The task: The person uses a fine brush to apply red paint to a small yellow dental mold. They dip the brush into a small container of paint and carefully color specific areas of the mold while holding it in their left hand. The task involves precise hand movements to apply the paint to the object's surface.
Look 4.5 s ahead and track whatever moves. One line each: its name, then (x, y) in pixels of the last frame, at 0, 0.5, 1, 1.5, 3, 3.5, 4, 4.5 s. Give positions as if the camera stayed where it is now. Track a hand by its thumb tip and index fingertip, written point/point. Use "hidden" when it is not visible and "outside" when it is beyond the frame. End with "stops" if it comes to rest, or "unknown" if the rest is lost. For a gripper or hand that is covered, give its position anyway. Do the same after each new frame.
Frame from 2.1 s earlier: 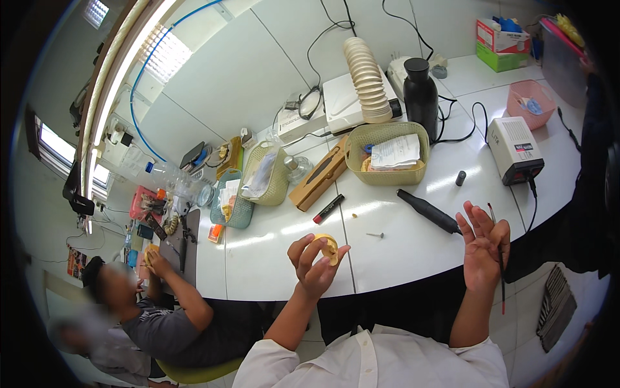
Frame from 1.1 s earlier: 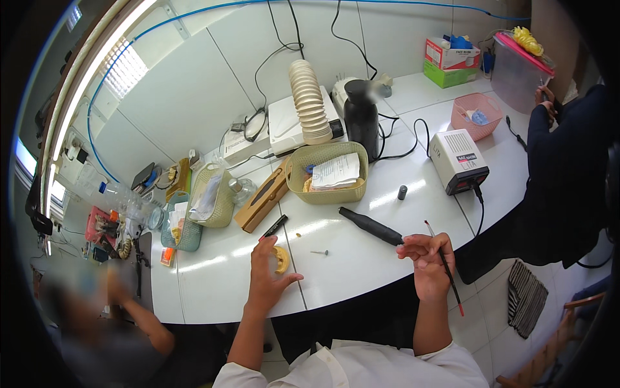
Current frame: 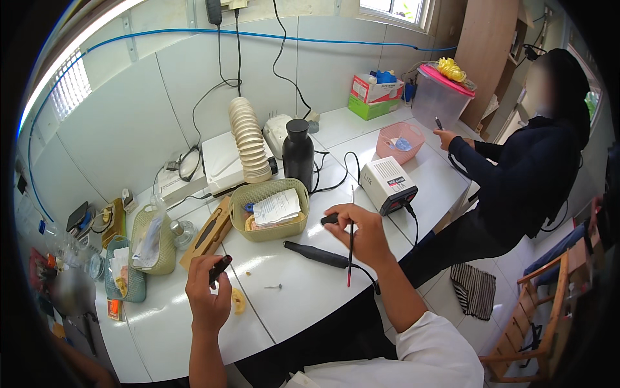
thin black brush with red end: (351, 242) (266, 262) (272, 261) (264, 265) (256, 268) stops
black tube of red paint (lipstick): (219, 269) (196, 268) (211, 270) (213, 272) (203, 268) stops
small black tube cap: (329, 219) (226, 239) (232, 245) (228, 256) (222, 252) (225, 259) (222, 262) (227, 256)
left hand: (224, 279)/(221, 262) (201, 270)/(201, 260) (223, 265)/(219, 255) (232, 270)/(221, 258) (209, 265)/(205, 272) (214, 271)/(204, 276) (216, 270)/(205, 276) (210, 270)/(205, 276)
right hand: (329, 228)/(344, 227) (231, 245)/(247, 241) (237, 250)/(253, 243) (235, 261)/(247, 256) (227, 262)/(246, 249) (227, 263)/(247, 254) (228, 256)/(244, 251) (226, 262)/(243, 252)

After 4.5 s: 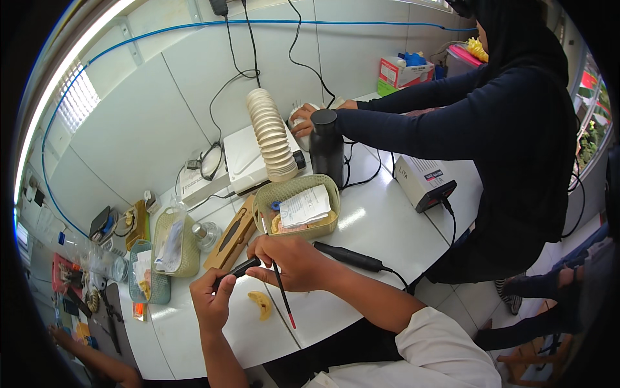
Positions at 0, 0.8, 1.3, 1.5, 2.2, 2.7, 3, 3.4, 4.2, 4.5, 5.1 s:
thin black brush with red end: (279, 278) (277, 282) (275, 283) (282, 282) (297, 281) (278, 283) (280, 258) (261, 280) (249, 306) (256, 306) hidden
black tube of red paint (lipstick): (226, 278) (226, 281) (227, 280) (227, 281) (236, 280) (228, 287) (201, 296) (234, 325) (236, 303) (231, 293) (211, 280)
small black tube cap: (249, 265) (247, 271) (251, 271) (247, 276) (258, 271) (244, 280) (202, 278) (212, 302) (216, 285) (216, 278) (202, 267)
left hand: (233, 277)/(228, 282) (234, 279)/(229, 285) (239, 282)/(229, 281) (248, 281)/(232, 277) (252, 280)/(235, 273) (247, 284)/(230, 279) (201, 297)/(207, 295) (221, 320)/(238, 314) (234, 302)/(233, 295) (239, 292)/(228, 282) (231, 279)/(216, 266)
right hand: (248, 271)/(267, 259) (251, 281)/(269, 266) (250, 279)/(267, 267) (254, 278)/(271, 266) (260, 275)/(280, 261) (244, 278)/(267, 268) (250, 252)/(270, 241) (258, 271)/(254, 263) (258, 292)/(227, 288) (248, 291)/(228, 277) (209, 294)/(198, 281)

